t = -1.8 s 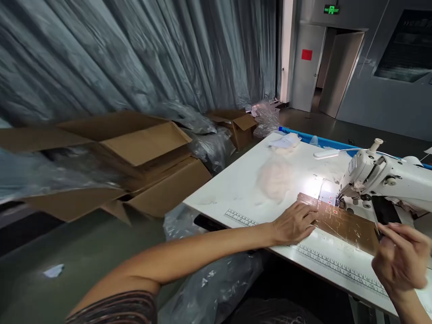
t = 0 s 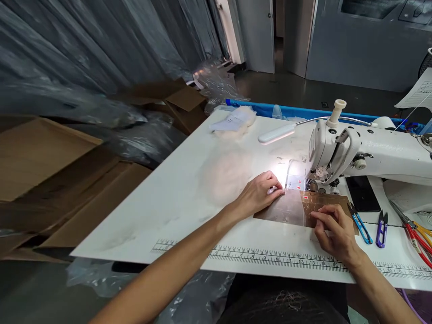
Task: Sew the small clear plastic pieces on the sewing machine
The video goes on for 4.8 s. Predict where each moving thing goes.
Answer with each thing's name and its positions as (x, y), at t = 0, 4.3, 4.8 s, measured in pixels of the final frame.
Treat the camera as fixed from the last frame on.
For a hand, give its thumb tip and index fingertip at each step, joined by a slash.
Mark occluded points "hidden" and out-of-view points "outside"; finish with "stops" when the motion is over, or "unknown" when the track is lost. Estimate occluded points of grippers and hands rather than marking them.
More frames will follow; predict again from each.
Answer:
left hand: (281, 189)/(277, 192) (265, 88)/(261, 87) (265, 95)/(261, 93)

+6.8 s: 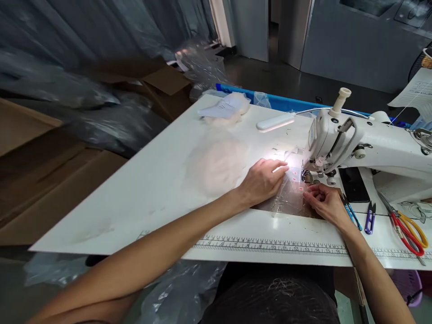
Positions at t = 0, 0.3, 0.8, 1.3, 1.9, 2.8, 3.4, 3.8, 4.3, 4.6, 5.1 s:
small clear plastic piece: (289, 193) (296, 200) (298, 197) (298, 199) (297, 199) (297, 196) (294, 199) (295, 200) (295, 184) stops
left hand: (283, 172)/(287, 170) (297, 190)/(304, 183) (294, 196)/(295, 200) (294, 192)/(294, 197) (294, 192)/(295, 197) (294, 199)/(293, 200) (294, 193)/(294, 193) (294, 196)/(296, 192) (295, 189)/(297, 182) stops
right hand: (304, 193)/(305, 193) (303, 200)/(301, 199) (310, 190)/(304, 191) (305, 199)/(296, 192) (305, 198)/(296, 191) (311, 200)/(298, 195) (307, 205)/(295, 201) (306, 206)/(295, 201) (305, 198)/(298, 193) stops

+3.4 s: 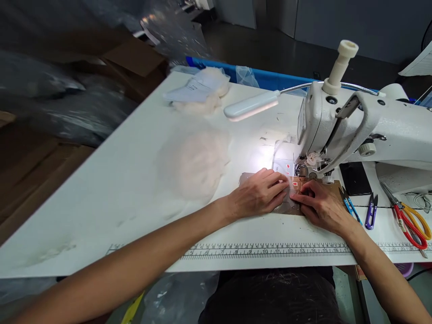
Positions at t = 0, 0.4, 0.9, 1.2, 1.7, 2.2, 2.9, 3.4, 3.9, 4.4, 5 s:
small clear plastic piece: (288, 196) (288, 197) (288, 178) (288, 177) (289, 178) (289, 176) (289, 175) (288, 175) (289, 185) (289, 185) (288, 175)
left hand: (286, 190)/(286, 189) (286, 194)/(290, 188) (288, 184)/(291, 176) (287, 183)/(292, 175) (289, 183)/(292, 174) (287, 185)/(293, 174) (289, 186)/(292, 175) (288, 185)/(294, 175) (287, 189)/(288, 192) stops
right hand: (302, 202)/(288, 198) (301, 202)/(288, 198) (300, 193)/(293, 188) (300, 194)/(291, 188) (301, 195)/(291, 187) (300, 194)/(292, 187) stops

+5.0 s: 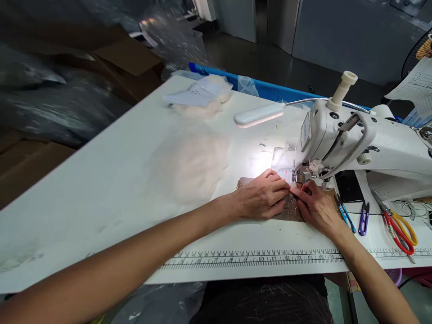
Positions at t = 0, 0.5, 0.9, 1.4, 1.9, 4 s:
small clear plastic piece: (286, 182) (285, 177) (285, 170) (283, 165) (283, 162) (285, 172)
left hand: (284, 198)/(286, 198) (282, 199)/(285, 192) (284, 197)/(286, 188) (285, 197)/(283, 185) (287, 194)/(288, 175) (283, 173)/(283, 176)
right hand: (299, 199)/(289, 190) (299, 197)/(290, 187) (297, 195)/(291, 183) (309, 179)/(305, 191) (315, 180)/(315, 178) (344, 212)/(340, 217)

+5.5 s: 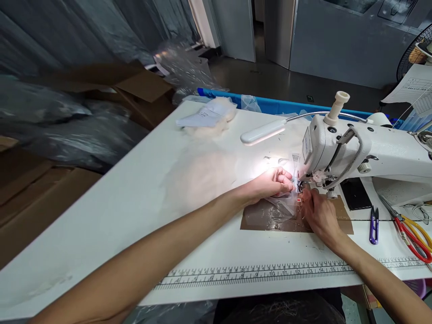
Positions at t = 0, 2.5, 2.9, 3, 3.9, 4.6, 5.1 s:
small clear plastic piece: (283, 203) hidden (291, 241) (300, 287) (287, 214) stops
blue thread snips: (304, 194) (339, 197) stops
left hand: (290, 189)/(289, 180) (258, 198)/(257, 201) (297, 260)/(303, 266) (307, 269)/(314, 276) (293, 207)/(296, 206) (293, 201)/(289, 206) (284, 189)/(279, 197)

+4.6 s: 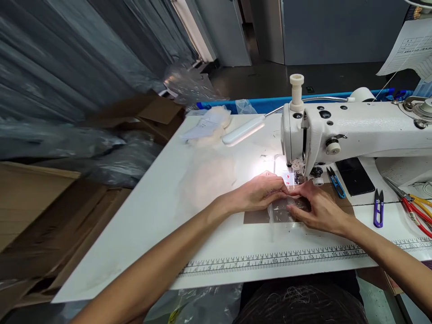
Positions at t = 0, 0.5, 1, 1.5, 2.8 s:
small clear plastic piece: (282, 207) (279, 205) (277, 195) (286, 190) (286, 191)
left hand: (286, 193)/(285, 198) (275, 183)/(272, 190) (283, 167)/(284, 168) (285, 201)/(282, 206) (284, 204)/(285, 205)
right hand: (290, 207)/(287, 196) (288, 201)/(292, 211) (295, 195)/(292, 195) (300, 195)/(291, 189) (306, 199)/(292, 191)

